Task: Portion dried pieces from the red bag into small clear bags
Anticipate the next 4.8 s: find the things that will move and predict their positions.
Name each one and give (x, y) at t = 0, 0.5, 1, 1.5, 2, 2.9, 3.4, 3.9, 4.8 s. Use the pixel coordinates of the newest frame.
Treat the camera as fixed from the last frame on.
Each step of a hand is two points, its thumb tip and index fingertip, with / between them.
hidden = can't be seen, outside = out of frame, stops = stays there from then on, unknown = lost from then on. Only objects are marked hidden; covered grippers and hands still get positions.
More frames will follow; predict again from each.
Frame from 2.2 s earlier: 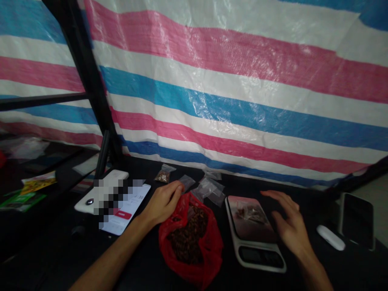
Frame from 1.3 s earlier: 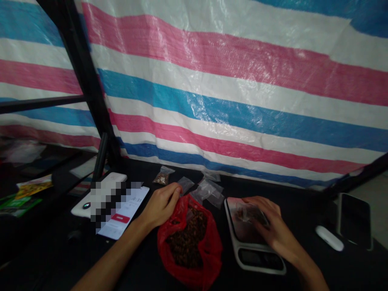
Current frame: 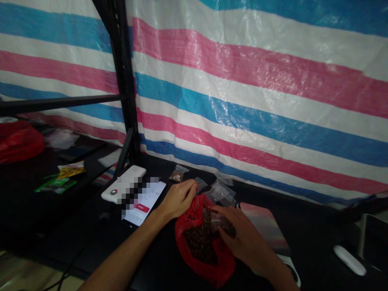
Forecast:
small clear zip bag: (221, 223) (265, 219) (266, 226) (266, 226) (266, 223) (206, 192) (207, 197) (211, 200) (217, 187)
left hand: (196, 185)/(197, 194) (198, 187)/(198, 195) (198, 187)/(199, 196) (198, 187)/(199, 195) (199, 186)/(199, 195) (198, 180)/(205, 183) (202, 185)/(206, 193) (207, 190)/(209, 197) (197, 181)/(202, 189)
right hand: (222, 227)/(210, 209) (262, 222)/(256, 209) (291, 215)/(285, 208) (281, 217)/(276, 212) (265, 225)/(263, 211) (210, 197)/(211, 189) (216, 192)/(213, 195) (217, 194)/(216, 198) (220, 177)/(219, 179)

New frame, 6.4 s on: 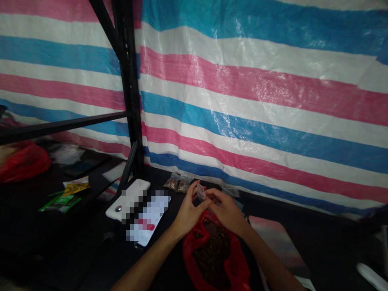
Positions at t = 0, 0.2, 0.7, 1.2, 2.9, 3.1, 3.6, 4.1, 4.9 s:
small clear zip bag: (199, 193) (197, 195) (196, 196) (196, 266) (179, 238) (176, 232) (210, 207) (211, 211) (202, 200)
small clear plastic scoop: hidden (218, 212) (216, 222) (224, 235) (215, 239) (220, 234) (227, 209) (221, 208) (227, 203)
left hand: (210, 198)/(200, 181) (203, 190)/(201, 184) (201, 198)/(201, 198) (207, 251)/(193, 250) (190, 230)/(185, 226) (192, 224)/(182, 214) (210, 213)/(217, 197) (217, 216)/(218, 202) (211, 203)/(209, 193)
right hand: (204, 198)/(200, 196) (211, 210)/(207, 205) (220, 226)/(208, 221) (230, 240)/(216, 236) (216, 245)/(202, 238) (216, 239)/(205, 230) (226, 217)/(221, 205) (224, 214)/(218, 206) (232, 209)/(229, 199)

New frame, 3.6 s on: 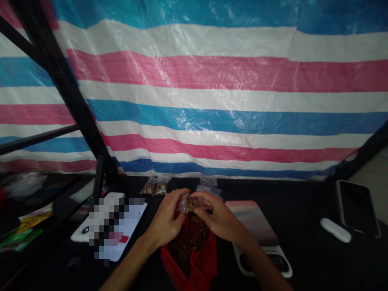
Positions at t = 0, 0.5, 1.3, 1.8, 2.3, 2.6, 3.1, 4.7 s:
small clear zip bag: (184, 204) (186, 208) (173, 200) (165, 239) (177, 218) (172, 197) (162, 201) (168, 205)
small clear plastic scoop: (195, 203) (191, 203) (194, 197) (194, 231) (197, 211) (196, 227) (197, 210) (198, 216)
red plastic bag of dried pieces: (190, 250) (190, 250) (190, 250) (190, 250) (190, 250) (192, 250) (190, 231) (190, 226)
left hand: (183, 210)/(189, 193) (191, 211)/(192, 197) (181, 200)/(180, 191) (174, 237)/(171, 233) (177, 224)/(180, 218) (176, 202)/(176, 199) (173, 194)/(169, 197) (183, 200)/(178, 204)
right hand: (195, 211)/(189, 200) (195, 208)/(187, 202) (199, 202)/(195, 193) (201, 228)/(188, 231) (206, 214)/(194, 211) (205, 230)/(194, 226) (202, 214)/(193, 206) (204, 221)/(196, 210)

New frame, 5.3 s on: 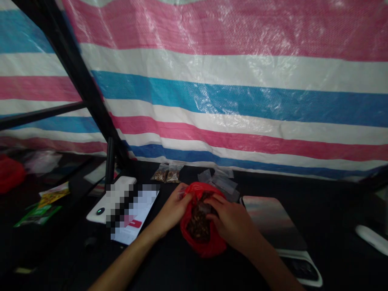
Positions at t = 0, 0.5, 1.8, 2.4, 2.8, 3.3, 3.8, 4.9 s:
small clear zip bag: (182, 193) (181, 189) (193, 201) (186, 196) (190, 252) (181, 238) (181, 229) (183, 195)
small clear plastic scoop: (205, 209) (209, 205) (200, 198) (209, 206) (215, 211) (211, 216) (207, 209) (213, 200)
left hand: (197, 189)/(193, 192) (197, 192)/(188, 187) (200, 205)/(203, 197) (195, 195)/(193, 191) (197, 244)/(193, 251) (194, 233)/(188, 235) (199, 225)/(191, 227) (192, 191)/(191, 189)
right hand: (211, 214)/(202, 203) (213, 208)/(206, 202) (209, 208)/(194, 198) (218, 208)/(206, 204) (229, 217)/(212, 214) (220, 225)/(208, 217) (216, 217)/(204, 206) (214, 204)/(207, 194)

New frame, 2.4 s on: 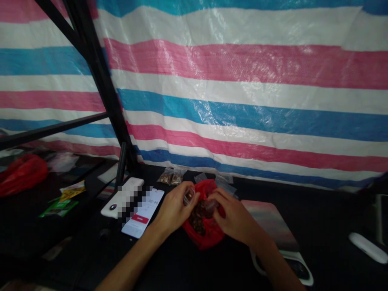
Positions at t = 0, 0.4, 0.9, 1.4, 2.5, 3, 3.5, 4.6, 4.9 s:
small clear zip bag: (189, 196) (191, 248) (184, 232) (185, 224) (187, 196) (197, 206) (197, 205) (187, 199) (185, 196)
small clear plastic scoop: (210, 206) (215, 211) (211, 216) (207, 210) (213, 201) (206, 201) (205, 197) (210, 209) (209, 207)
left hand: (198, 194)/(196, 192) (198, 241)/(194, 248) (196, 229)/(190, 230) (200, 221)/(193, 223) (195, 192)/(194, 191) (204, 207)/(204, 200) (205, 206)/(204, 201) (196, 199)/(191, 196) (192, 197)/(189, 195)
right hand: (218, 209)/(207, 205) (227, 217)/(212, 214) (219, 225)/(208, 217) (216, 218)/(205, 207) (214, 206)/(208, 197) (209, 202)/(201, 196) (211, 202)/(202, 193) (217, 213)/(209, 207) (218, 213)/(208, 206)

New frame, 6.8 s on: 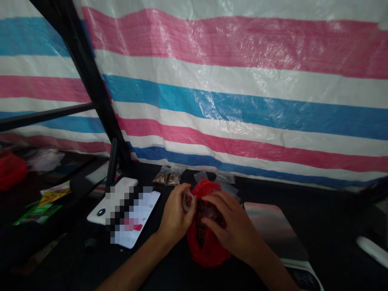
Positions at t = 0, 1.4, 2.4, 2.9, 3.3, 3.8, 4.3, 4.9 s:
small clear zip bag: (187, 201) (277, 227) (264, 223) (215, 206) (217, 202) (268, 219) (275, 226) (272, 220)
left hand: (192, 198)/(189, 186) (189, 194)/(194, 189) (185, 191)/(191, 189) stops
right hand: (203, 219)/(199, 200) (277, 221)/(271, 209) (258, 227)/(253, 216) (214, 206)/(207, 198) (213, 205)/(207, 193) (268, 225)/(261, 210) (298, 208)/(291, 208) (279, 216)/(274, 207)

